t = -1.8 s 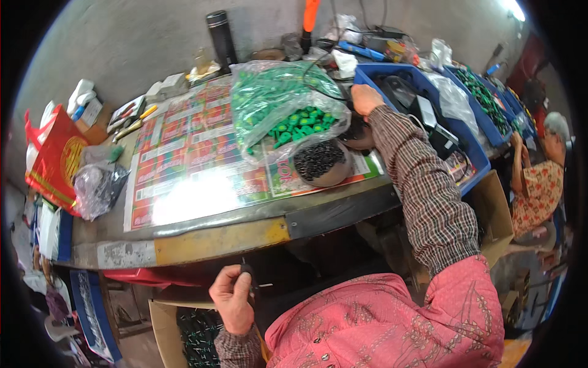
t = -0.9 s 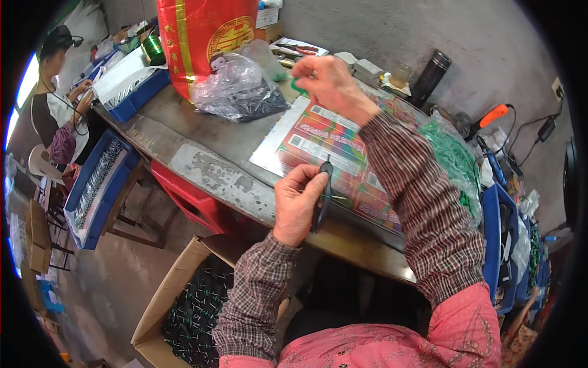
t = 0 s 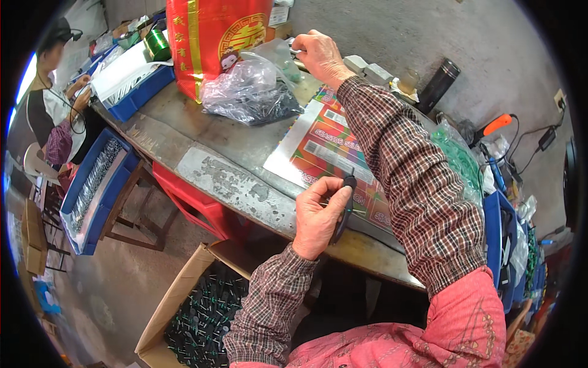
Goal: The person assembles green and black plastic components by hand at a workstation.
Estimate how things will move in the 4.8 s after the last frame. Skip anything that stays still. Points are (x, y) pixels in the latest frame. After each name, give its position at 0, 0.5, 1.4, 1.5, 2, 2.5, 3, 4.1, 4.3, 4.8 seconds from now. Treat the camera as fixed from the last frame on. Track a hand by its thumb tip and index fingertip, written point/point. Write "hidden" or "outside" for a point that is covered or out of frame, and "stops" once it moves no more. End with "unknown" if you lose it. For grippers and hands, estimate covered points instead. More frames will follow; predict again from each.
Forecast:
black plastic clip with metal pin: (345, 207) (346, 207) (415, 299) (418, 300) (424, 295) (423, 296) (421, 303) (411, 317) (409, 319) (407, 321)
green plastic connector: hidden hidden hidden hidden hidden hidden (472, 225) (433, 303) (430, 304) (422, 310)
left hand: (349, 189)/(348, 188) (347, 190)/(347, 186) (420, 283)/(420, 279) (422, 284)/(422, 281) (428, 290)/(427, 285) (426, 289)/(425, 286) (424, 296)/(425, 292) (410, 317)/(410, 315) stops
right hand: (299, 51)/(297, 46) (346, 99)/(348, 91) (428, 280)/(429, 273) (431, 282)/(432, 275) (469, 230)/(468, 228) (454, 202)/(453, 201) (471, 228)/(471, 219) (442, 296)/(433, 293) (439, 298)/(430, 295) (430, 304)/(423, 302)

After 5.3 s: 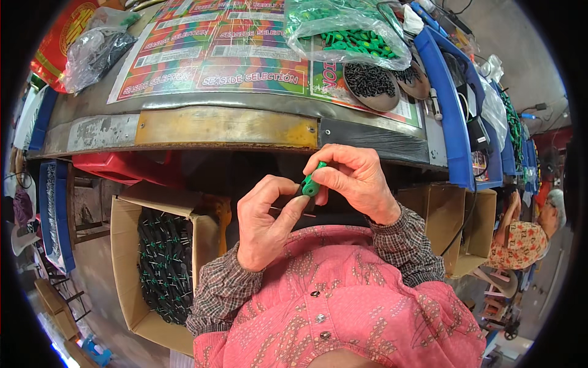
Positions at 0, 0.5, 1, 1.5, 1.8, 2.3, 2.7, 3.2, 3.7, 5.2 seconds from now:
black plastic clip with metal pin: (301, 206) (302, 224) (303, 228) (303, 219) (303, 217) (313, 209) (314, 206) (315, 204) (305, 206) (317, 213)
green plastic connector: (311, 185) (311, 194) (311, 200) (312, 193) (309, 183) (318, 174) (320, 172) (319, 171) (311, 169) (322, 171)
left hand: (303, 199)/(299, 193) (305, 207)/(304, 213) (308, 211)/(307, 218) (306, 206)/(303, 209) (301, 201)/(297, 202) (305, 192)/(303, 192) (308, 191)/(303, 190) (309, 189)/(305, 190) (305, 189)/(302, 188) (314, 191)/(312, 191)
right hand: (315, 175)/(308, 174) (311, 178)/(307, 184) (312, 184)/(309, 193) (314, 185)/(311, 175) (373, 138)/(375, 129) (385, 112)/(392, 96) (369, 114)/(381, 92) (373, 115)/(379, 108) (385, 116)/(382, 110) (321, 190)/(329, 180)

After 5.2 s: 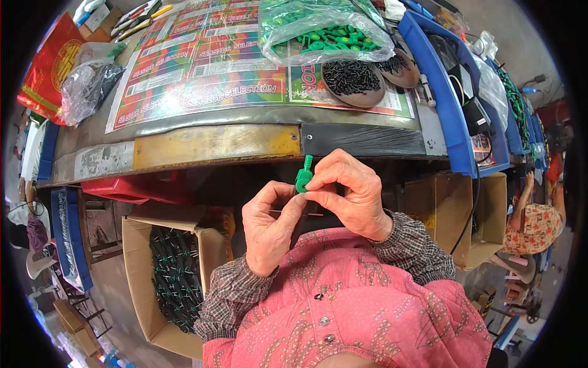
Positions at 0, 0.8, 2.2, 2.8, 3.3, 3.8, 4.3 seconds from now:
black plastic clip with metal pin: (300, 221) (292, 211) (198, 8) outside outside stops
green plastic connector: (304, 178) (299, 176) (211, 11) outside outside stops
left hand: (301, 197)/(301, 197) (297, 199)/(294, 195) (195, 31)/(196, 23) (208, 6)/outside (189, 28)/(193, 16) (137, 251)/(134, 246) (168, 287)/(167, 286)
right hand: (307, 197)/(313, 186) (298, 190)/(296, 184) (285, 136)/(282, 120) (285, 160)/(284, 138) (287, 152)/(286, 136) (308, 124)/(303, 117) (311, 108)/(304, 102)

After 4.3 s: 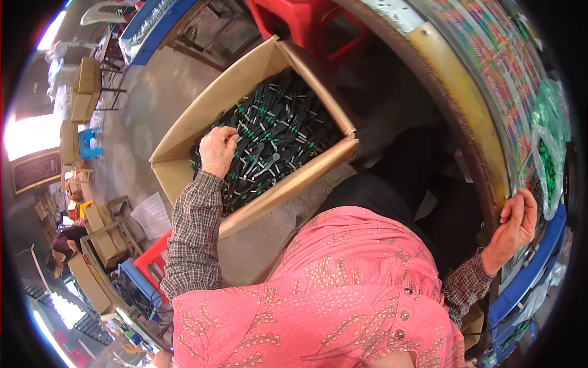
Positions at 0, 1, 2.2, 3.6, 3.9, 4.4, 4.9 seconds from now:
black plastic clip with metal pin: hidden (257, 186) (271, 163) (474, 204) (486, 223) (488, 225) (492, 226)
left hand: (237, 137)/(235, 133) (253, 194)/(250, 186) (261, 158)/(265, 157) (473, 193)/(485, 171) (493, 211)/(498, 192) (498, 221)/(497, 206) (499, 225)/(498, 211)
right hand: (520, 198)/(521, 188) (526, 192)/(527, 183) (512, 195)/(513, 188) (471, 224)/(488, 212) (485, 239)/(495, 231) (540, 231)/(540, 232) (538, 223)/(540, 224)

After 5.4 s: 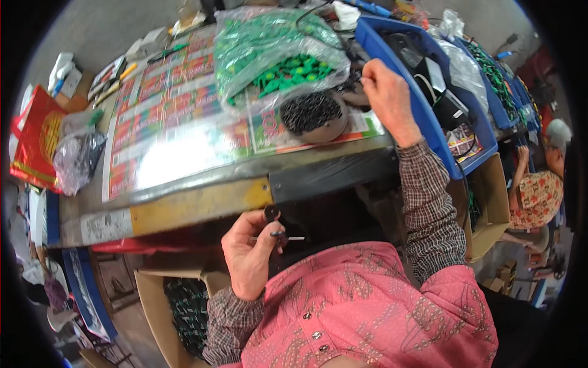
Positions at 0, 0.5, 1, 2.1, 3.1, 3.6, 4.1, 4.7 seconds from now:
black plastic clip with metal pin: (276, 230) (274, 251) (271, 257) (279, 264) (279, 263) (275, 262) (262, 261) (268, 257)
left hand: (276, 224)/(275, 216) (276, 243)/(273, 233) (275, 253)/(273, 244) (278, 253)/(279, 252) (280, 257)/(278, 248) (274, 252)/(275, 251) (257, 245)/(261, 240) (256, 245)/(262, 236)
right hand: (364, 80)/(368, 77) (289, 222)/(279, 219) (277, 239)/(275, 235) (280, 246)/(283, 242) (280, 243)/(281, 239) (279, 247)/(279, 240) (275, 274)/(271, 259) (273, 252)/(275, 248)

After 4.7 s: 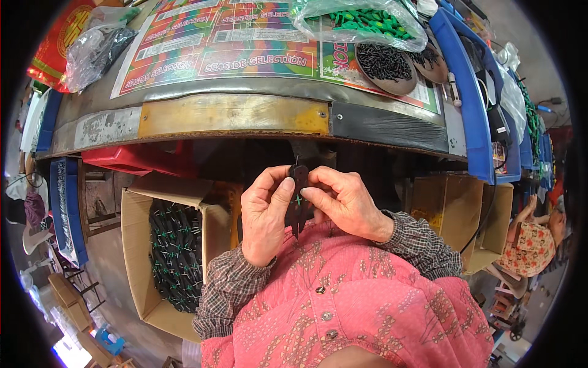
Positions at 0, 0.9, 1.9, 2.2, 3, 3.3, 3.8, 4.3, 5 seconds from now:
black plastic clip with metal pin: (298, 198) (295, 201) (301, 205) (300, 191) (302, 172) (300, 168) (300, 175) (297, 179) (309, 195)
green plastic connector: hidden hidden hidden hidden hidden hidden hidden (340, 53) (327, 161)
left hand: (290, 179)/(298, 172) (294, 185)/(295, 177) (300, 192)/(300, 188) (302, 184)/(302, 177) (301, 160)/(300, 157) (301, 160)/(299, 156) (299, 165)/(301, 161) (298, 173)/(298, 168) (307, 194)/(307, 186)
right hand: (305, 193)/(307, 190) (301, 195)/(304, 200) (306, 183)/(306, 178) (305, 171)/(305, 167) (359, 20)/(360, 19) (334, 19)/(346, 17) (343, 23)/(343, 20) (344, 47)/(342, 44) (323, 148)/(334, 142)

